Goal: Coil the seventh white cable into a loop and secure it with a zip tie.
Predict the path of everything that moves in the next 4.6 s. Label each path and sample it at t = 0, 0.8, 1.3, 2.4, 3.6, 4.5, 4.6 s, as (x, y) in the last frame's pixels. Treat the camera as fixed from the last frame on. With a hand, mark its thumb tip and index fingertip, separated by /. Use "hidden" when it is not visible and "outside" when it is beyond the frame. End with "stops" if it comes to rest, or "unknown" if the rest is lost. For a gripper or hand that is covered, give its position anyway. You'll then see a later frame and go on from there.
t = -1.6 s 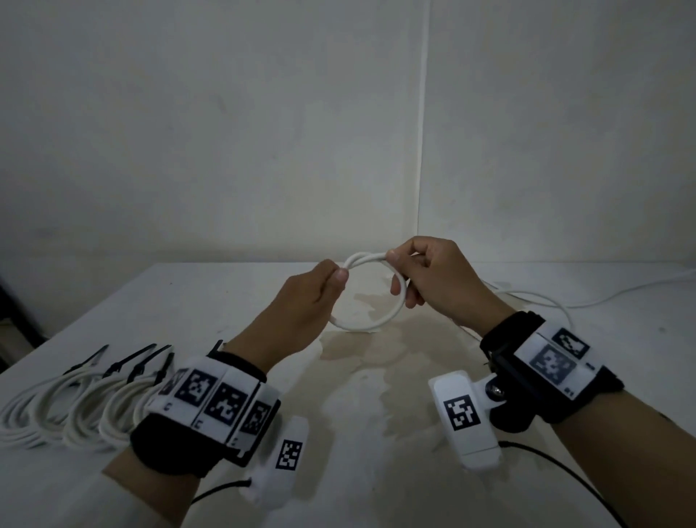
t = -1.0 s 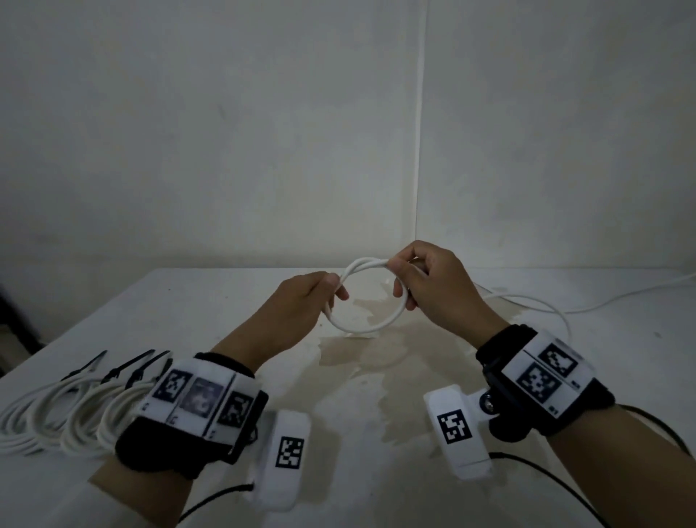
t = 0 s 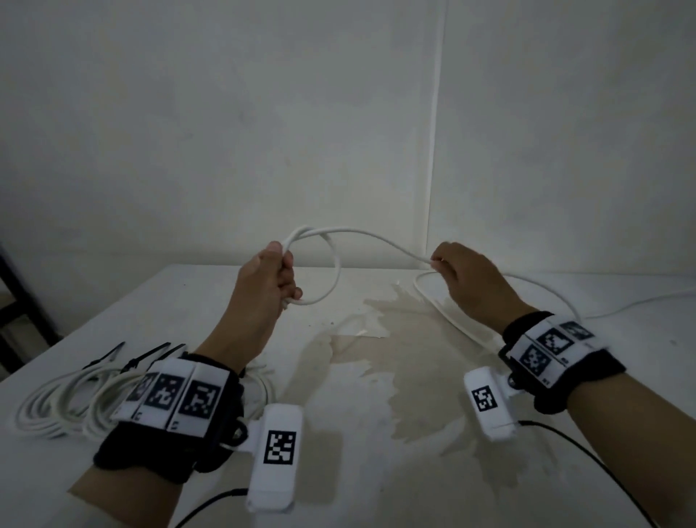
white cable: (311, 266) (357, 260) (356, 306) (262, 223) (362, 299) (391, 296) (396, 298)
left hand: (277, 240)/(293, 261) (337, 258)/(353, 286) (345, 266)/(359, 302) (221, 196)/(230, 217) (341, 250)/(338, 288) (363, 252)/(360, 289) (370, 256)/(366, 291)
right hand: (433, 261)/(434, 269) (337, 301)/(341, 299) (375, 260)/(375, 264) (392, 302)/(376, 278) (372, 245)/(358, 278) (408, 274)/(399, 275) (414, 277)/(405, 273)

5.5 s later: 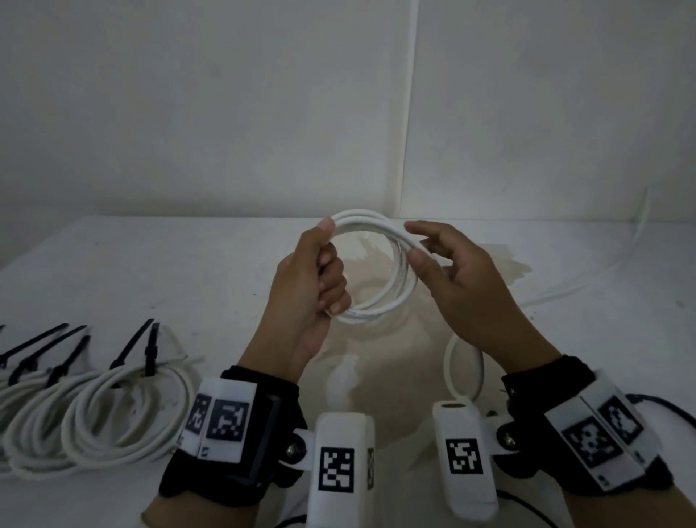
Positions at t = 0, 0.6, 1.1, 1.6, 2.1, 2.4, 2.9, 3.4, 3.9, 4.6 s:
white cable: (370, 266) (255, 226) (182, 190) (283, 233) (331, 287) (318, 262) (329, 272) (346, 267) (306, 245) (147, 193)
left hand: (329, 220)/(322, 262) (182, 175)/(187, 225) (103, 134)/(129, 201) (283, 206)/(298, 264) (306, 228)/(275, 276) (264, 216)/(253, 261) (274, 213)/(266, 269) (287, 198)/(285, 263) (223, 178)/(231, 239) (33, 143)/(82, 207)
right hand: (407, 247)/(402, 222) (454, 235)/(447, 236) (344, 292)/(349, 299) (290, 275)/(290, 257) (317, 231)/(313, 237) (347, 265)/(318, 226) (348, 233)/(330, 237) (369, 243)/(360, 245) (404, 211)/(382, 208) (368, 269)/(365, 269)

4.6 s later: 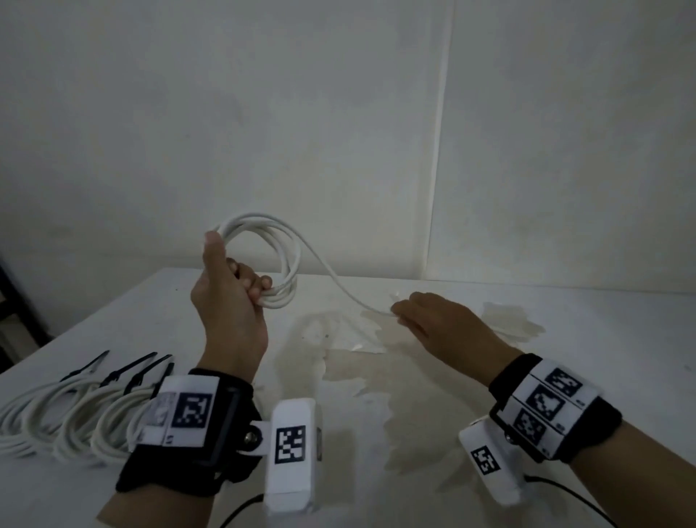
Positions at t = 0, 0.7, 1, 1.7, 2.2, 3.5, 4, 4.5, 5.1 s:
white cable: (261, 259) (351, 316) (381, 333) (380, 325) (390, 365) (414, 356) (409, 357) (409, 360) (399, 344)
left hand: (211, 230)/(232, 267) (339, 282)/(356, 326) (388, 306)/(368, 328) (350, 310)/(356, 321) (402, 293)/(388, 340) (371, 291)/(392, 350) (373, 283)/(376, 339) (391, 301)/(379, 346) (370, 290)/(350, 336)
right hand: (403, 319)/(399, 319) (356, 294)/(359, 284) (381, 274)/(375, 285) (390, 290)/(391, 302) (380, 318)/(388, 333) (405, 310)/(403, 311) (410, 295)/(408, 319) (414, 295)/(412, 320) (443, 293)/(414, 330)

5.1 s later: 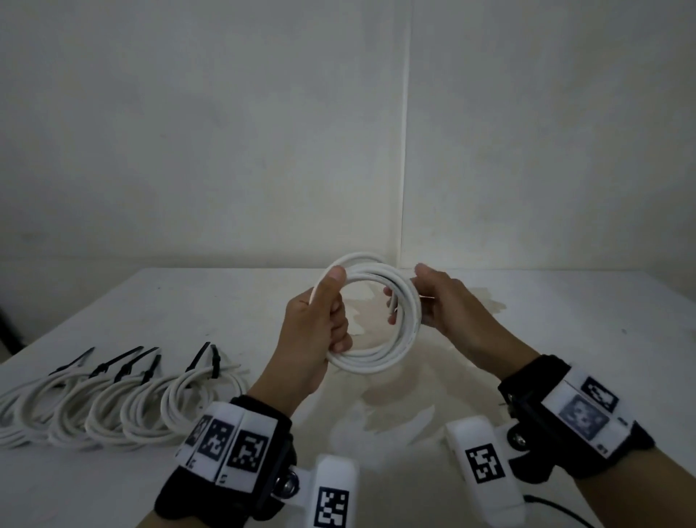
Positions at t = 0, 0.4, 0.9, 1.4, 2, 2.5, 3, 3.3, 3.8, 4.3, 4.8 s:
white cable: (368, 314) (375, 329) (382, 333) (386, 332) (377, 320) (396, 353) (403, 353) (421, 361) (423, 342) (449, 351) (467, 365)
left hand: (341, 268)/(325, 307) (354, 279)/(338, 317) (364, 275)/(351, 314) (362, 274)/(363, 266) (344, 280)/(365, 280) (375, 283)/(367, 334) (372, 279)/(387, 332) (398, 289)/(400, 343) (388, 284)/(394, 330) (422, 293)/(419, 334) (435, 309)/(427, 344)
right hand: (404, 267)/(382, 302) (382, 299)/(375, 308) (385, 300)/(379, 323) (387, 293)/(379, 291) (400, 262)/(380, 287) (388, 282)/(388, 289) (401, 272)/(402, 318) (410, 283)/(424, 322) (453, 290)/(425, 317) (467, 301)/(454, 322) (550, 350)/(567, 353)

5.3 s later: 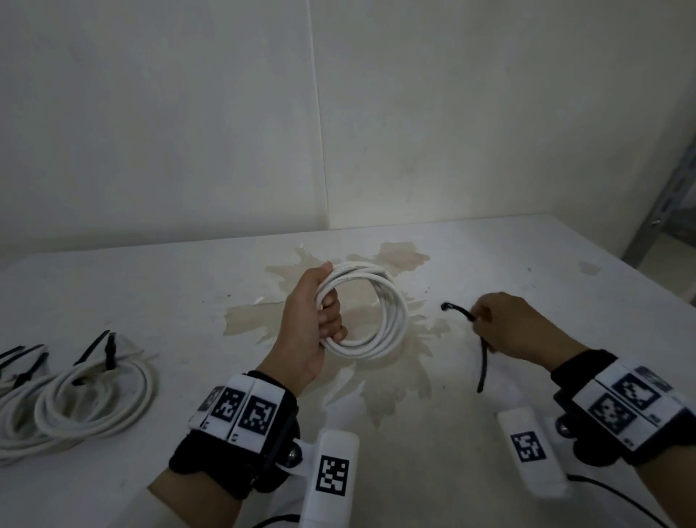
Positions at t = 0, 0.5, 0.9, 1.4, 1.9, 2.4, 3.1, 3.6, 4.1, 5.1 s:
white cable: (362, 311) (321, 303) (325, 306) (324, 310) (329, 299) (328, 312) (328, 308) (329, 308) (327, 309) (325, 305)
black zip tie: (481, 335) (311, 301) (281, 309) (269, 296) (269, 296) (274, 276) (275, 279) (280, 278) (275, 282) (269, 271)
left hand: (327, 265)/(324, 301) (273, 269)/(299, 296) (291, 275)/(296, 291) (277, 248)/(314, 286) (283, 254)/(300, 289) (284, 252)/(310, 288) (292, 253)/(306, 287) (297, 254)/(310, 290) (297, 259)/(304, 293) (304, 259)/(306, 292)
right hand: (472, 320)/(469, 325) (340, 310)/(354, 279) (319, 292)/(351, 273) (328, 302)/(316, 301) (295, 346)/(286, 329) (322, 281)/(321, 296) (319, 274)/(328, 302) (324, 273)/(330, 298) (316, 276)/(324, 300) (316, 275)/(334, 281)

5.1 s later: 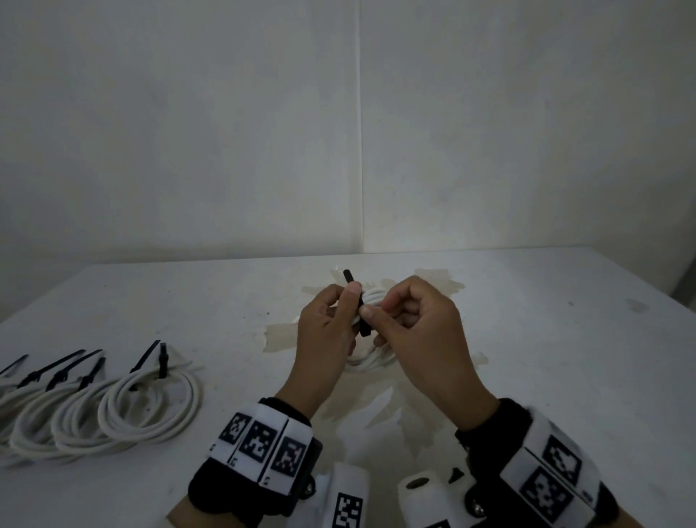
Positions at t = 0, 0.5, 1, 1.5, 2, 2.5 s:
white cable: (372, 330) (393, 354) (391, 349) (387, 340) (364, 337) (305, 331)
black zip tie: (359, 303) (379, 323) (375, 293) (377, 270) (351, 289) (300, 282)
left hand: (352, 284)/(354, 316) (376, 300)/(375, 329) (374, 294)/(368, 324) (374, 285)/(365, 315) (321, 269)/(352, 298) (269, 276)/(286, 301)
right hand: (366, 301)/(384, 307) (372, 270)/(368, 288) (363, 272)/(364, 286) (370, 243)/(371, 257) (380, 260)/(388, 310) (320, 274)/(313, 298)

